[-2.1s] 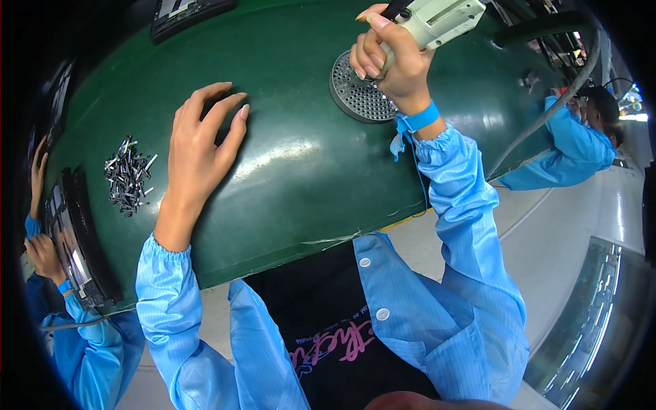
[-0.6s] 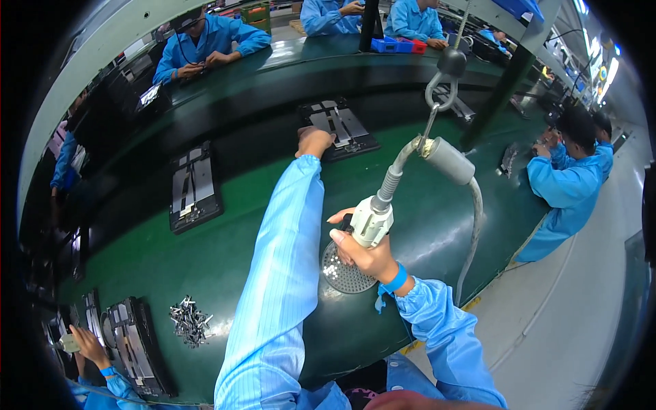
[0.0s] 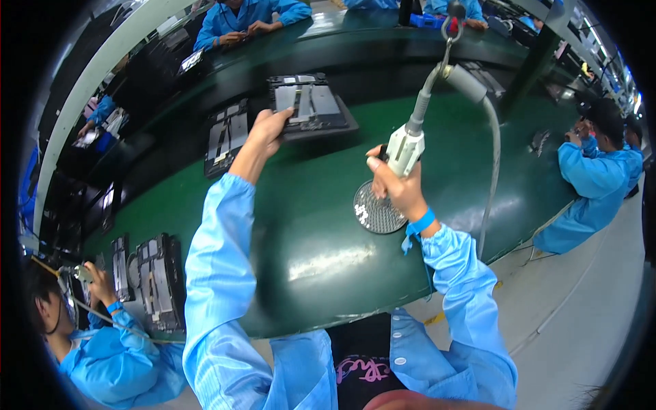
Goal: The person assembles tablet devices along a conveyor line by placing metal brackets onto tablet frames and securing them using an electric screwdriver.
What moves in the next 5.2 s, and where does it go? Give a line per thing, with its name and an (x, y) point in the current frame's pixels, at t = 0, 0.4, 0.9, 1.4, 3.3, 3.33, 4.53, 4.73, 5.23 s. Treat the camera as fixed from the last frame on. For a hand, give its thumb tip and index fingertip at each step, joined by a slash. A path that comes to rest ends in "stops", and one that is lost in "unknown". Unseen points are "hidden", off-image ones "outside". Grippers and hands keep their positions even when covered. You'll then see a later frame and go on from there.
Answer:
open tablet frame with ribbon cables: (308, 106) (282, 228) (299, 255) (301, 258) (313, 261) stops
small metal bracket: hidden hidden hidden hidden (235, 268) (234, 269) (238, 204) (223, 203) (206, 204)
left hand: (293, 109)/(294, 113) (248, 234)/(253, 236) (306, 302)/(267, 270) (323, 315)/(282, 286) (229, 268)/(227, 263) (228, 268)/(226, 263) (241, 203)/(245, 204) (224, 206)/(231, 205) (207, 205)/(213, 202)

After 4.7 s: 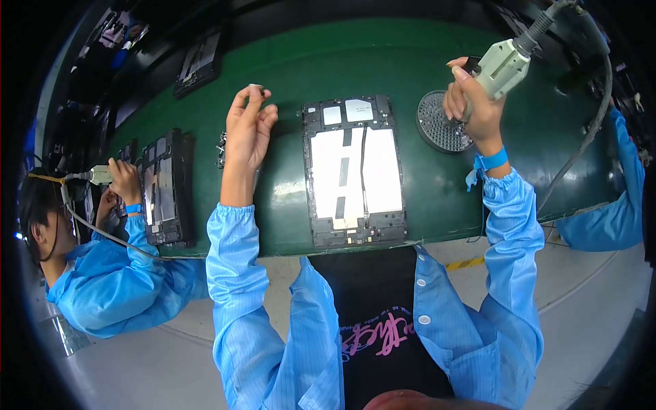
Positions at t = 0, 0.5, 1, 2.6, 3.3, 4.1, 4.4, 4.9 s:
pale green electric screwdriver: (500, 70) (501, 71) (499, 72) (501, 68) (424, 42) (340, 67) (346, 64) (325, 67)
open tablet frame with ribbon cables: (355, 171) (355, 171) (355, 171) (355, 171) (384, 205) (370, 209) (367, 210) (351, 214)
small metal bracket: (257, 88) (235, 89) (231, 96) (316, 103) (337, 138) (336, 134) (338, 133) (329, 138)
left hand: (258, 92)/(267, 92) (237, 89)/(244, 87) (240, 91)/(244, 77) (312, 106)/(311, 102) (329, 140)/(333, 138) (330, 140)/(335, 134) (331, 139)/(336, 134) (324, 139)/(328, 143)
right hand: (457, 72)/(451, 64) (462, 71)/(452, 63) (460, 71)/(453, 64) (462, 70)/(452, 62) (377, 58)/(360, 63) (310, 88)/(299, 95) (312, 82)/(305, 90) (293, 87)/(286, 89)

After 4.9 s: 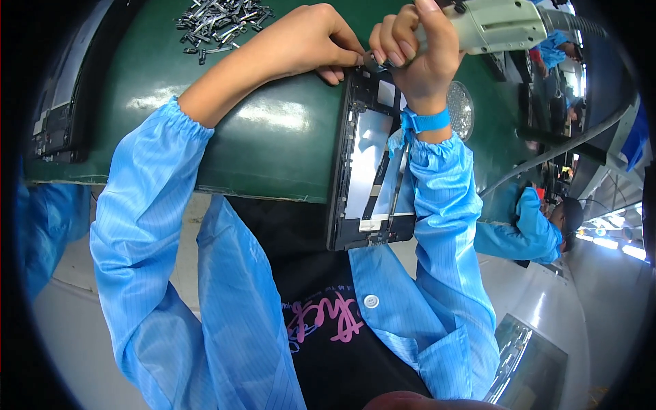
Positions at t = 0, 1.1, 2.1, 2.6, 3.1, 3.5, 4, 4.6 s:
pale green electric screwdriver: (492, 26) (442, 28) (542, 130) (526, 117) (526, 118) (523, 113) (531, 115) (514, 108)
open tablet frame with ribbon cables: (373, 162) (391, 172) outside outside stops
open tablet frame with ribbon cables: hidden hidden (523, 71) (523, 71) (523, 71) (523, 71) (523, 71) (493, 9)
left hand: (363, 58)/(354, 63) (357, 248)/(368, 185) outside (381, 40)/(381, 34) (381, 39)/(369, 36) (375, 24)/(373, 22) outside outside
right hand: outside outside (528, 106)/(519, 96) (509, 92)/(505, 90) (508, 95)/(498, 88) (507, 91)/(496, 83) (512, 96)/(507, 84) (497, 92)/(494, 86)

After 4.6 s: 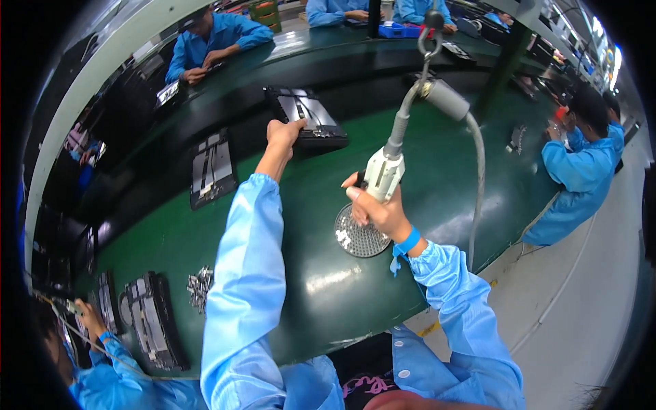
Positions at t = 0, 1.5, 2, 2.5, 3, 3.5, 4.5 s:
pale green electric screwdriver: (382, 175) (403, 169) (401, 166) (342, 176) (241, 201) (242, 203) (244, 220)
open tablet frame with ribbon cables: (306, 116) (323, 289) (323, 289) (331, 292) (330, 293) stops
small metal bracket: hidden (259, 249) (269, 238) (276, 250) (271, 250) stops
left hand: (305, 122)/(297, 130) (250, 258)/(249, 251) (264, 245)/(266, 238) (267, 255)/(273, 251) stops
right hand: (351, 193)/(348, 187) (369, 182)/(362, 176) (367, 180)/(360, 175) (315, 190)/(307, 190) (226, 223)/(225, 228) (230, 221)/(227, 225) (216, 229)/(224, 232)

